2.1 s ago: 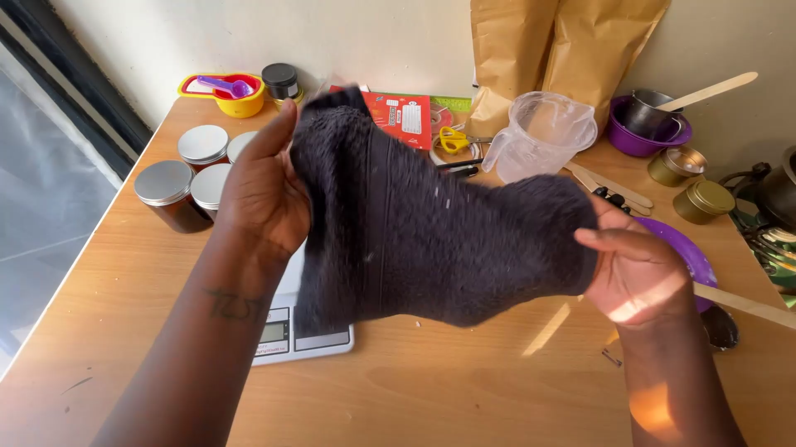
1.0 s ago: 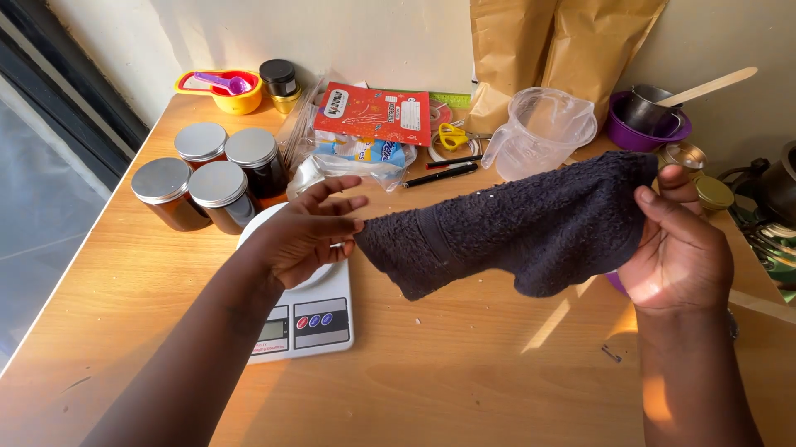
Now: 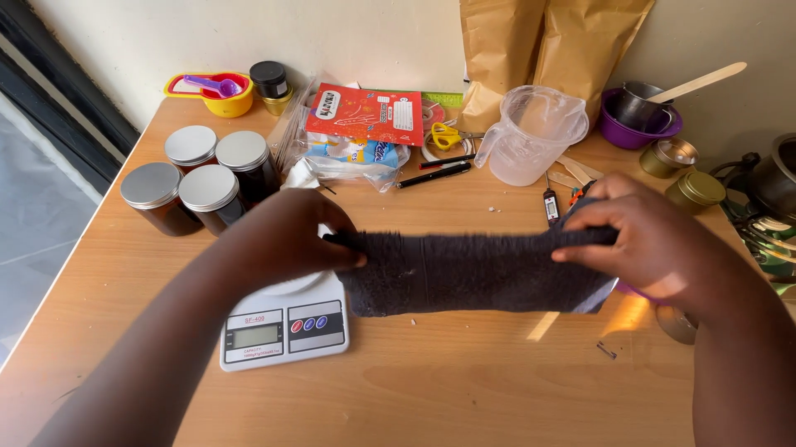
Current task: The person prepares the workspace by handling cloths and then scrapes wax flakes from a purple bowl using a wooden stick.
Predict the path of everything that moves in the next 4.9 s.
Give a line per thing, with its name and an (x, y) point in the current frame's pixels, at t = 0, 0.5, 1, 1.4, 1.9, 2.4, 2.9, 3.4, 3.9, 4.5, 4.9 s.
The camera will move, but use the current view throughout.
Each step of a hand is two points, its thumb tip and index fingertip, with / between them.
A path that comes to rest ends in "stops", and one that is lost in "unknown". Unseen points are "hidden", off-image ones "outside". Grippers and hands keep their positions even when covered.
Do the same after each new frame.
dark grey towel: (473, 271) (480, 216) (465, 159) (503, 223) (417, 243) (404, 271) (399, 242) (400, 233) (385, 232) (414, 213) (392, 225)
left hand: (360, 261)/(355, 250) (438, 188)/(436, 190) (459, 195)/(455, 162) (443, 214)/(460, 190) (380, 273)/(409, 209) (378, 227)/(402, 178) (372, 281)/(390, 220) (363, 294)/(396, 234) (373, 256)/(386, 212) (399, 226)/(434, 218) (360, 226)/(384, 223)
right hand: (560, 261)/(566, 237) (512, 190)/(557, 226) (550, 192)/(517, 190) (501, 228)/(455, 211) (384, 278)/(393, 220) (376, 207)/(404, 174) (371, 300)/(391, 234) (359, 294)/(401, 227) (370, 238)/(390, 197) (422, 189)/(409, 165) (386, 262)/(381, 218)

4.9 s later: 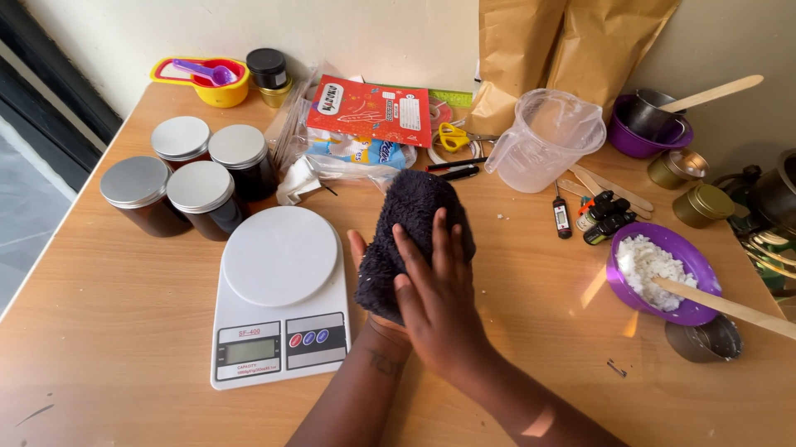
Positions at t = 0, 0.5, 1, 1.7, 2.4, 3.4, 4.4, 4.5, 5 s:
dark grey towel: (410, 238) (416, 234) (432, 269) (436, 248) (98, 341) (84, 317) (102, 326) stops
white wipe: (297, 181) (297, 181) (297, 181) (297, 181) (297, 181) (285, 180) (447, 254) (443, 262) (440, 250)
left hand: (375, 239)/(402, 237) (368, 252)/(397, 216) (380, 224)/(417, 204) (397, 247)/(439, 260) outside/(1, 266) (129, 318)/(119, 271) (430, 251)/(435, 251) (416, 248)/(418, 257) (422, 239)/(420, 230)
right hand: (402, 278)/(397, 230) (355, 304)/(382, 238) (412, 189)/(432, 155) (410, 267)/(406, 301) (495, 236)/(475, 223) (306, 181)/(292, 179) (470, 255)/(467, 257) (479, 255)/(479, 260) (478, 263)/(480, 239)

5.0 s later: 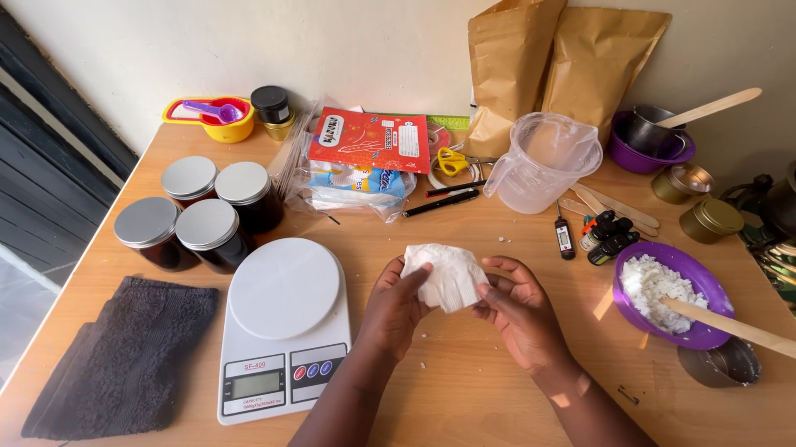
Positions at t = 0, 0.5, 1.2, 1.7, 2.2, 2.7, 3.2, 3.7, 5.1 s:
white wipe: (445, 276) (483, 281) (536, 312) (663, 385) (478, 315) (503, 223) (500, 224) (484, 228) (413, 229)
left hand: (427, 266)/(426, 256) (460, 291)/(455, 277) (423, 260)/(458, 283) (364, 252)/(390, 253) (358, 250)/(383, 254) (356, 246)/(380, 250) (348, 246)/(374, 249) (336, 246)/(364, 248) (315, 244)/(342, 243)
right hand: (484, 288)/(485, 263) (525, 277)/(527, 256) (565, 329)/(549, 299) (674, 408)/(660, 408) (499, 337)/(482, 314) (522, 239)/(513, 219) (516, 242)/(505, 218) (496, 248)/(486, 225) (424, 226)/(411, 217)

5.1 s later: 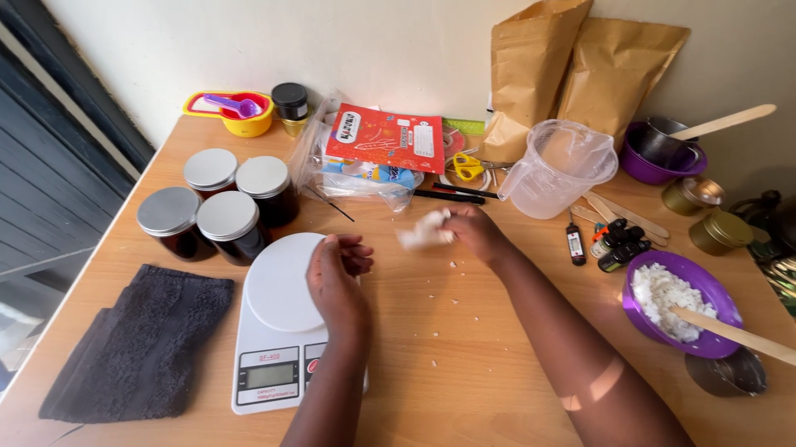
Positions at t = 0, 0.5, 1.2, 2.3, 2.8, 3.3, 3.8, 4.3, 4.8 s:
white wipe: (427, 230) (378, 244) (466, 246) (566, 305) (466, 303) (542, 325) (456, 312) (415, 377) (425, 266)
right hand: (436, 227)/(423, 218) (397, 251)/(369, 244) (488, 268)/(461, 246) (582, 324)/(560, 291) (472, 337)/(472, 295) (557, 356)/(543, 306) (473, 344)/(462, 295) (441, 400)/(406, 381) (450, 278)/(424, 258)

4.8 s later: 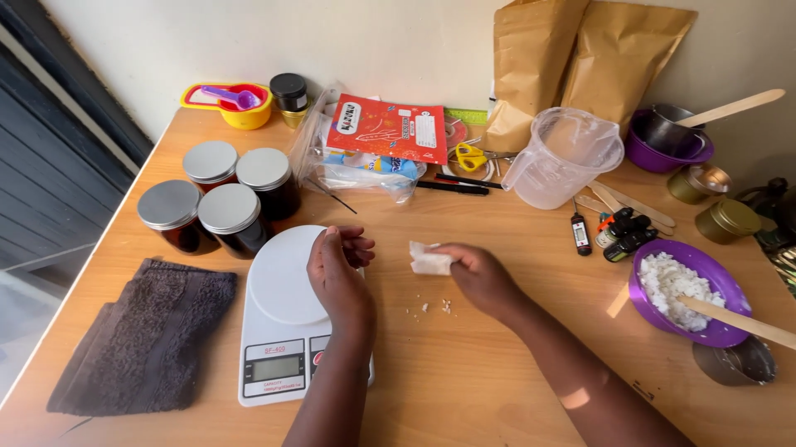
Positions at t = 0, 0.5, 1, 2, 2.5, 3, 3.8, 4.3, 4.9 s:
white wipe: (430, 258) (443, 293) (447, 284) (444, 314) (450, 300) (495, 296) (498, 388) (368, 403) (204, 439)
left hand: (332, 233)/(362, 234) (331, 233)/(361, 234) (334, 234)/(362, 234) (337, 236)/(366, 235) (339, 233)/(368, 234) (339, 233)/(367, 235) (478, 392)/(491, 378) outside/(380, 415) outside/(212, 438)
right hand: (456, 270)/(430, 251) (468, 285)/(444, 294) (470, 278)/(444, 263) (448, 329)/(438, 311) (452, 306)/(445, 291) (496, 294)/(496, 284) (512, 392)/(498, 381) outside/(388, 411) (354, 438)/(342, 384)

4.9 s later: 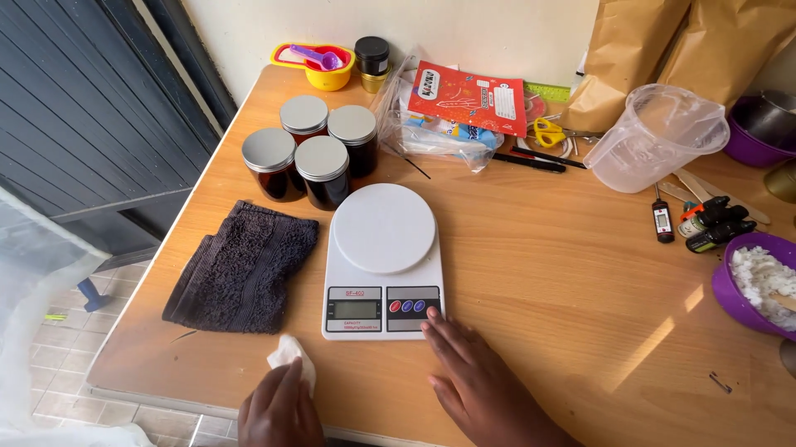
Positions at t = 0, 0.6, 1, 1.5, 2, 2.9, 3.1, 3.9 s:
white wipe: (292, 360) (319, 273) (324, 286) stops
white digital kitchen scale: (384, 262) (432, 305) (439, 307) (556, 323) (575, 322) (577, 324) (589, 326) (567, 320)
left hand: (300, 381)/(299, 360) (316, 313)/(323, 283) (409, 341)/(367, 299) (554, 405)/(491, 309) (579, 404)/(513, 310) (590, 410)/(509, 308) (580, 396)/(515, 308) (558, 375)/(510, 306)
right hand: (431, 378)/(424, 328) (487, 405)/(482, 377) (511, 402)/(521, 355) (620, 427)/(631, 389) (647, 404)/(650, 373) (631, 333)/(630, 328) (679, 329)/(679, 323) (633, 344)/(628, 320)

